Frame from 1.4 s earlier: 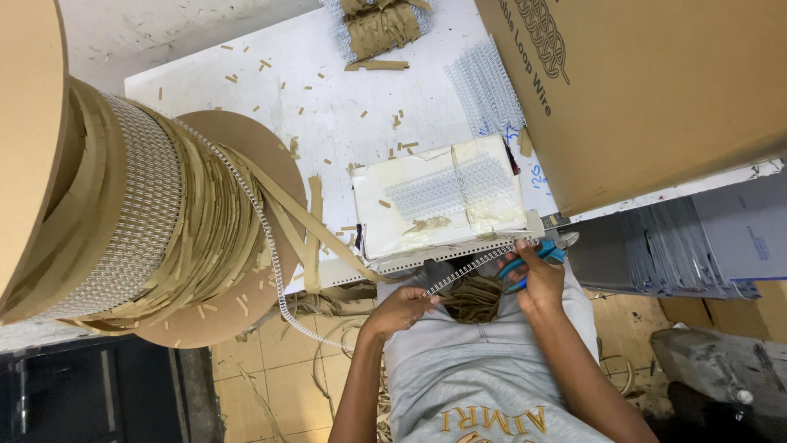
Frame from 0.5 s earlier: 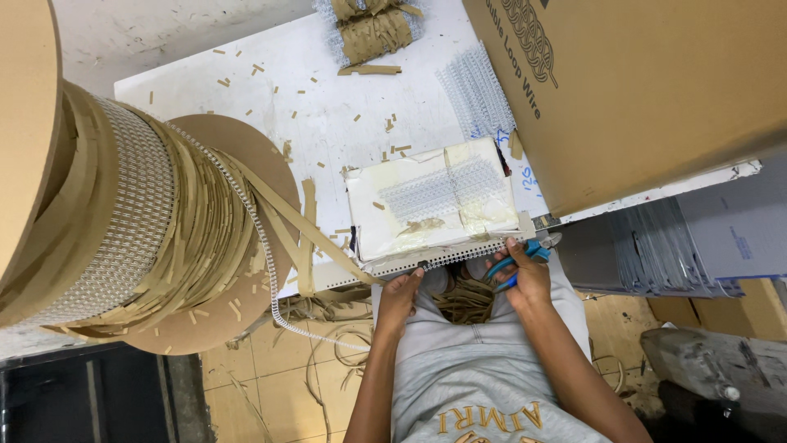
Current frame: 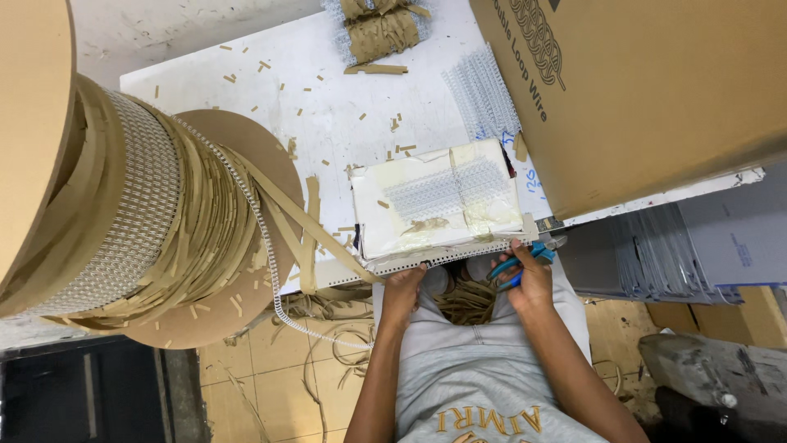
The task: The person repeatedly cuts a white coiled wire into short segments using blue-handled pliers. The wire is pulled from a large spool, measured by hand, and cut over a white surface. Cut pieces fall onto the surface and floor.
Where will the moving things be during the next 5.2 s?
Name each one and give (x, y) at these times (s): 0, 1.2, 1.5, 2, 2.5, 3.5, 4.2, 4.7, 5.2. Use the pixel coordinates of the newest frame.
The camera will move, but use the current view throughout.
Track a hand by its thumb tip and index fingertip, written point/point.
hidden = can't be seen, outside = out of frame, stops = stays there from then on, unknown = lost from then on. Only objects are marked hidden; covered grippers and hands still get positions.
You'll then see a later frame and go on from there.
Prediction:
blue-handled cutting pliers: (534, 252) (538, 251) (465, 276) (448, 277) (449, 280) (552, 261) (510, 239) (540, 256) (544, 253)
long white coiled wire strand: (299, 329) (298, 331) (298, 319) (299, 322) (297, 323) (299, 329) (296, 312) (300, 325) (305, 323)
short white coiled wire segment: hidden hidden hidden hidden hidden (481, 259) (463, 212) hidden hidden
left hand: (421, 268)/(422, 284) (425, 267)/(427, 289) (430, 265)/(443, 271) (427, 264)/(436, 274) (439, 261)/(438, 273) (439, 268)/(442, 262) (429, 240)/(453, 240) (460, 312)/(457, 321) (432, 276)/(435, 285)
right hand: (512, 241)/(514, 247) (517, 236)/(518, 245) (453, 280)/(460, 276) (448, 293)/(454, 269) (444, 296)/(451, 305) (530, 243)/(526, 251) (479, 241)/(476, 232) (517, 250)/(518, 250) (520, 244)/(527, 244)

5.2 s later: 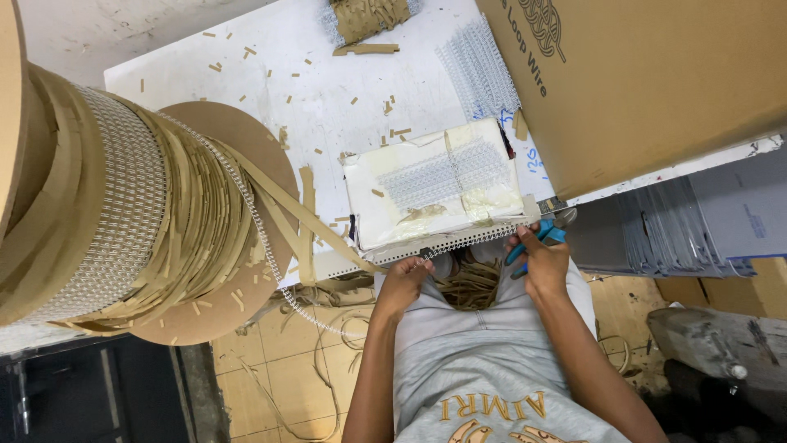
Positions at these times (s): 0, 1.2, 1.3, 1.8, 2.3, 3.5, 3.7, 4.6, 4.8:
blue-handled cutting pliers: (545, 235) (448, 267) (455, 271) (534, 237) (542, 208) (488, 269) (506, 259) (538, 240) (525, 245)
long white coiled wire strand: (304, 315) (306, 303) (304, 299) (309, 293) (301, 292) (312, 291) (314, 298) (321, 281) (312, 295)
short white coiled wire segment: hidden hidden hidden (479, 237) (456, 217) hidden hidden hidden hidden
left hand: (430, 263)/(433, 272) (436, 248)/(443, 254) (438, 248)/(444, 254) (438, 248)/(440, 246) (413, 226)/(413, 210) (458, 252)/(481, 283) (465, 258)/(480, 286) (434, 283)/(423, 288) (385, 298)/(369, 310)
right hand: (519, 226)/(526, 226) (443, 283)/(452, 290) (444, 281)/(456, 292) (518, 219)/(518, 233) (520, 201)/(516, 194) (459, 281)/(463, 277) (484, 262)/(485, 259) (514, 232)/(517, 235) (498, 242)/(504, 243)

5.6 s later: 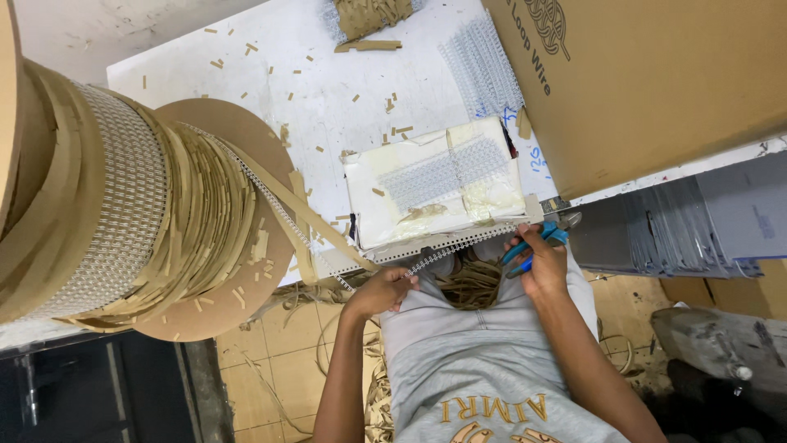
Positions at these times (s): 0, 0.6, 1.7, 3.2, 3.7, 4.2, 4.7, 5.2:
blue-handled cutting pliers: (546, 235) (547, 232) (449, 262) (558, 239) (547, 200) (469, 272) (427, 294) (374, 303)
long white coiled wire strand: (332, 273) (332, 256) (326, 233) (330, 243) (310, 223) (317, 234) (319, 237) (301, 231)
short white coiled wire segment: hidden hidden hidden (489, 247) (452, 191) hidden hidden hidden
left hand: (412, 279)/(417, 289) (427, 255)/(419, 281) (434, 249)/(436, 259) (441, 259)/(447, 254) (407, 229)/(403, 203) (432, 277)/(450, 276) (285, 295)/(293, 288) (66, 330)/outside
right hand: (520, 226)/(529, 228) (520, 223)/(529, 228) (440, 271)/(442, 262) (531, 231)/(534, 234) (520, 197)/(513, 183) (447, 272)/(440, 274) (408, 306)/(401, 298) (359, 316)/(353, 301)

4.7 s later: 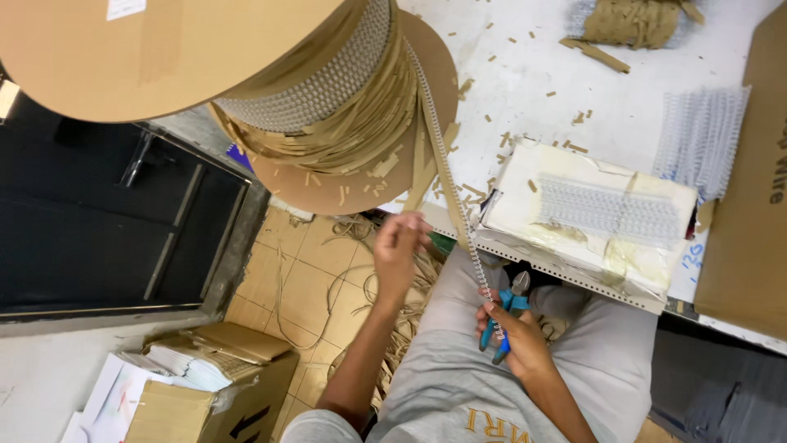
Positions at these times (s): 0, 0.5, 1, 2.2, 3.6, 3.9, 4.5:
blue-handled cutting pliers: (509, 308) (462, 281) (454, 272) (468, 279) hidden (587, 435) (626, 430)
long white coiled wire strand: (453, 197) (446, 181) (438, 167) (121, 234) (139, 217) (382, 262) (422, 266)
left hand: (412, 221)/(421, 221) (256, 133)/(229, 100) (252, 122)/(247, 109) outside (121, 273)/(147, 286) (370, 304)/(367, 297) (480, 317)/(450, 338)
right hand: (487, 305)/(482, 294) (443, 282)/(443, 267) (439, 279)/(439, 275) (450, 281)/(448, 282) unknown

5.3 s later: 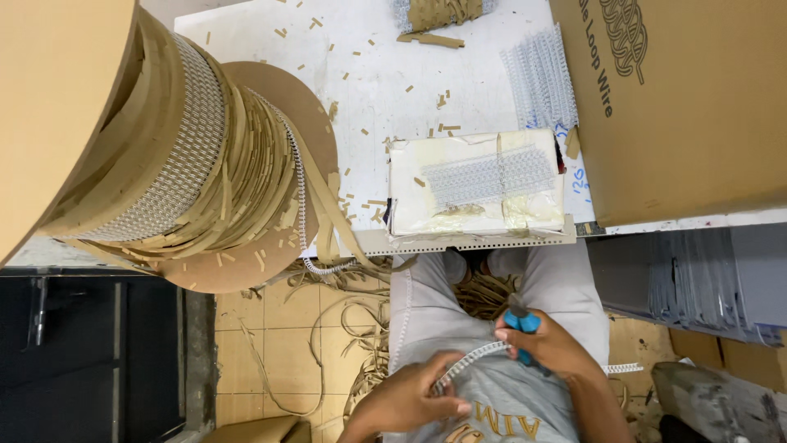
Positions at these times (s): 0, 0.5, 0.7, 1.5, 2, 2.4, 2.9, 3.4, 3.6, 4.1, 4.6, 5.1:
blue-handled cutting pliers: (520, 322) (542, 318) (526, 313) (572, 257) (564, 257) (484, 274) (471, 268) (521, 266) (562, 261) (590, 248) (579, 221) (548, 263)
long white coiled wire strand: (357, 266) (336, 303) (336, 306) (343, 272) (336, 269) (338, 276) (334, 268) (337, 278) (337, 277) (341, 274) (342, 281) (340, 268)
short white coiled wire segment: hidden hidden hidden hidden hidden hidden hidden (505, 246) (508, 247) (514, 242) (495, 195) hidden
left hand: (469, 409)/(472, 358) (445, 341)/(449, 328) (488, 325)/(486, 335) (464, 293)/(463, 299) (448, 253)/(449, 272) (454, 255)/(464, 261) (456, 254)/(462, 254) (464, 252)/(462, 255) (464, 248)/(463, 250) (460, 245)/(463, 240) (448, 225)/(458, 215) (487, 285)/(493, 293)
right hand: (497, 333)/(497, 334) (519, 328)/(519, 325) (505, 328)/(507, 327) (549, 242)/(556, 249) (540, 243)/(547, 251) (475, 281)/(482, 270) (459, 273)/(468, 285) (497, 253)/(497, 273) (549, 238)/(541, 252) (566, 229)/(559, 229) (560, 207)/(546, 199) (524, 255)/(525, 254)

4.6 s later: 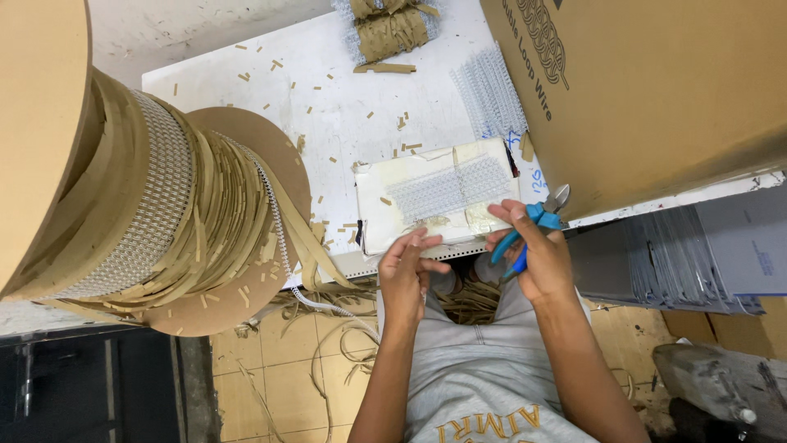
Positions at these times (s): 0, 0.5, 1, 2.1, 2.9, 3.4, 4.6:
blue-handled cutting pliers: (536, 220) (520, 263) (554, 254) (472, 279) (448, 277) (501, 270) (536, 228)
short white coiled wire segment: hidden hidden hidden hidden hidden (481, 253) (459, 208)
left hand: (415, 240)/(424, 229) (464, 292)/(472, 299) (433, 283)/(431, 290) (430, 262)/(439, 276) (431, 263)/(436, 271) (443, 263)/(441, 265) (413, 239)/(410, 219)
right hand: (515, 209)/(504, 203) (497, 258)/(498, 257) (527, 244)/(534, 246) (456, 289)/(463, 282) (441, 291)/(442, 282) (486, 255)/(486, 272) (515, 217)/(515, 204)

